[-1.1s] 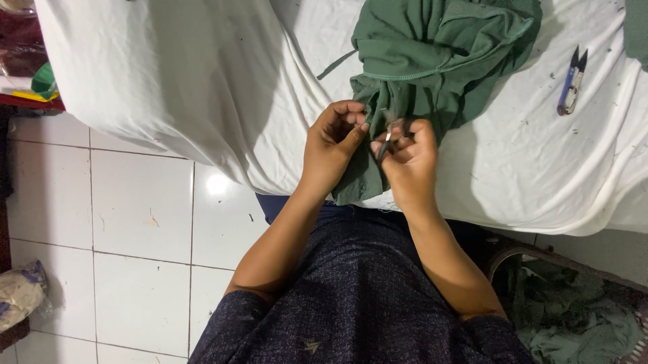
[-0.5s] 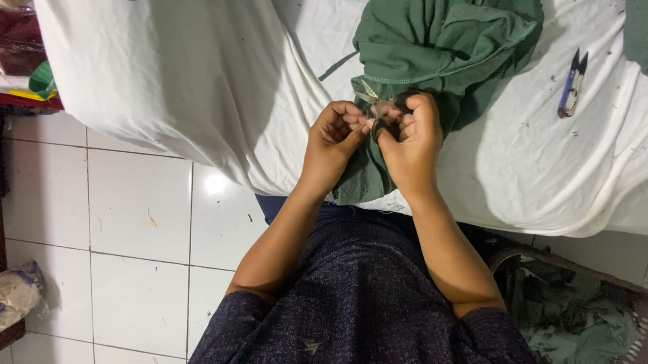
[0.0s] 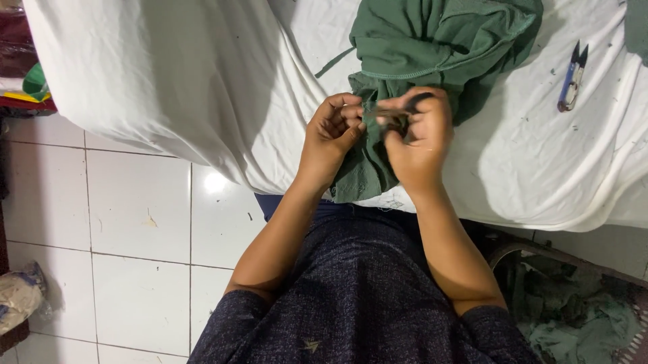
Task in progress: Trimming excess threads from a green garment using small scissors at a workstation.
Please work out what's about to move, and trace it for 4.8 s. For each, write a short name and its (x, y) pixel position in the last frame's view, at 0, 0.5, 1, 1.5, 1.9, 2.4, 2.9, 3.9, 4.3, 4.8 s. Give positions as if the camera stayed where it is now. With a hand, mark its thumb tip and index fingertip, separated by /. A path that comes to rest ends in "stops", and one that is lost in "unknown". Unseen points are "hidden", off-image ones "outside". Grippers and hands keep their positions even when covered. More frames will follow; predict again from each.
small black-handled scissors: (393, 111) (422, 110) (388, 131) (385, 134) (386, 136) (393, 134) (387, 136) (402, 123) (366, 104) (374, 107)
left hand: (364, 126)/(359, 102) (365, 126)/(362, 98) (366, 111)/(364, 96) (370, 114)/(361, 97) (371, 113)/(361, 97) (370, 112)/(359, 98) (371, 114)/(360, 99) (372, 114)/(364, 96) (372, 117)/(368, 101) (375, 116)/(373, 100)
right hand: (379, 111)/(399, 110) (388, 113)/(412, 110) (380, 146)/(405, 148) (390, 159)/(409, 157) (389, 160)/(406, 161) (391, 153)/(410, 160) (391, 160)/(408, 165) (390, 137)/(416, 128) (382, 105)/(389, 103) (386, 109)/(398, 103)

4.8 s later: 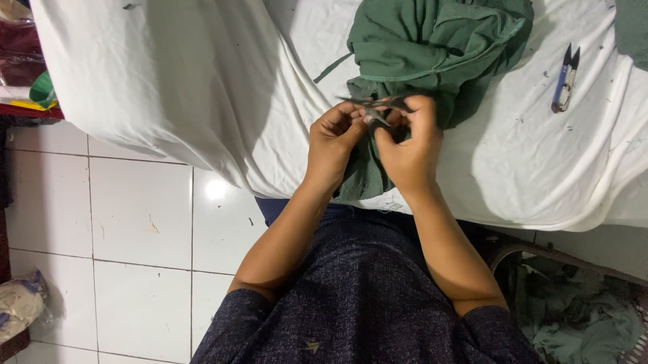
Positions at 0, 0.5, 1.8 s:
small black-handled scissors: (372, 108) (402, 104) (389, 138)
right hand: (383, 111)/(395, 104) (386, 111)/(410, 107) (394, 162)/(411, 169)

